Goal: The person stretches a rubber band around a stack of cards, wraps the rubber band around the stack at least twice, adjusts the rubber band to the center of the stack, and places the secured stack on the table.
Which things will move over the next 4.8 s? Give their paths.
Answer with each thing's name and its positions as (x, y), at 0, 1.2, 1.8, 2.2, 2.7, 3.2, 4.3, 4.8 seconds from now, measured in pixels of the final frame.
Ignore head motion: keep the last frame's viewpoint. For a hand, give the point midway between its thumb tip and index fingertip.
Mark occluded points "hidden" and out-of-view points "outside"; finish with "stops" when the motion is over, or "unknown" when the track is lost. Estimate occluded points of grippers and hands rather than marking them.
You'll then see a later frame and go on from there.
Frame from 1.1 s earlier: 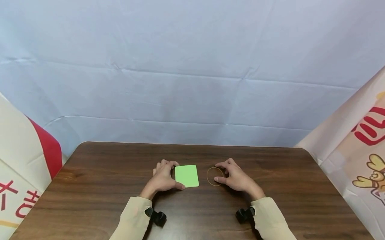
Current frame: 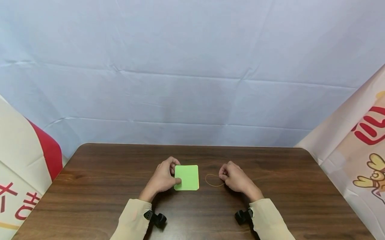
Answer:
stack of green cards: (186, 178) (186, 171) (187, 172) (188, 172) (187, 172) (187, 172) (187, 169) (185, 161)
tan rubber band: (215, 180) (219, 176) (221, 177) (224, 182) (223, 182) (225, 184) (225, 168) (227, 155)
left hand: (184, 173) (183, 169) (185, 170) (185, 170) (185, 171) (185, 171) (185, 170) (182, 163)
right hand: (225, 176) (224, 167) (225, 173) (230, 180) (231, 184) (237, 186) (227, 166) (233, 154)

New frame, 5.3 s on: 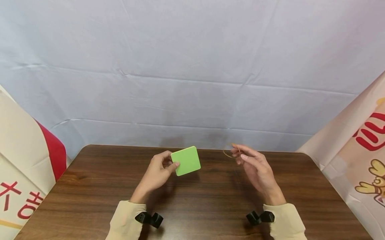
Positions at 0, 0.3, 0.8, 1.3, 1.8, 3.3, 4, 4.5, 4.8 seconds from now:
tan rubber band: (232, 153) (230, 158) (235, 152) (241, 150) (237, 150) (243, 150) (241, 150) (221, 162) (213, 168)
right hand: (241, 150) (241, 152) (241, 149) (245, 147) (247, 147) (247, 147) (243, 148) (223, 160) (216, 167)

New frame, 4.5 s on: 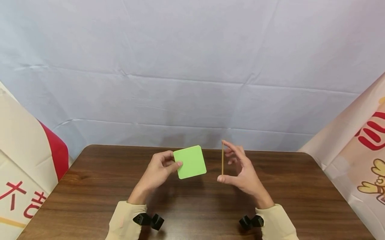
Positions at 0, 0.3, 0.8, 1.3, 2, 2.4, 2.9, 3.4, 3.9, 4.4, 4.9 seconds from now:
stack of green cards: (190, 162) (191, 163) (192, 165) (195, 168) (198, 171) (199, 171) (199, 173) (200, 173) (200, 174) (197, 165) (186, 156)
tan rubber band: (223, 161) (214, 168) (213, 171) (212, 173) (211, 173) (210, 174) (209, 175) (209, 176) (212, 177) (207, 171) (198, 166)
left hand: (187, 162) (188, 162) (190, 164) (192, 167) (195, 170) (196, 170) (197, 171) (197, 171) (197, 172) (194, 165) (184, 156)
right hand: (225, 160) (217, 167) (214, 171) (213, 171) (212, 172) (212, 173) (210, 174) (210, 174) (212, 175) (210, 177) (206, 191)

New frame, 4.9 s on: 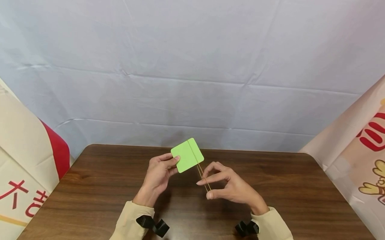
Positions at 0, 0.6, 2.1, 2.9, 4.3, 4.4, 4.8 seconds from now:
stack of green cards: (187, 155) (179, 149) (180, 146) (185, 154) (196, 185) stops
tan rubber band: (199, 166) (193, 162) (186, 144) (192, 154) (203, 190) stops
left hand: (185, 156) (177, 152) (177, 147) (182, 152) (195, 179) stops
right hand: (207, 190) (206, 185) (213, 159) (214, 168) (208, 185) stops

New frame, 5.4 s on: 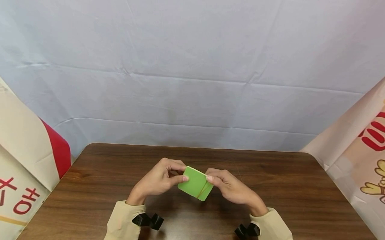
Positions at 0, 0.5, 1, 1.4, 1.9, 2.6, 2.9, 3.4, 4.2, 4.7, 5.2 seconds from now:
stack of green cards: (196, 183) (194, 182) (189, 172) (193, 170) (198, 169) (199, 171) (199, 171) (202, 172) stops
tan rubber band: (203, 188) (200, 187) (196, 173) (200, 171) (206, 171) (208, 172) stops
left hand: (196, 178) (194, 175) (188, 167) (191, 160) (196, 166) (196, 172) (196, 171) (198, 171) stops
right hand: (209, 183) (210, 178) (207, 173) (206, 172) (209, 171) (212, 172) (214, 172) (214, 173) (212, 174) (210, 174) (214, 173)

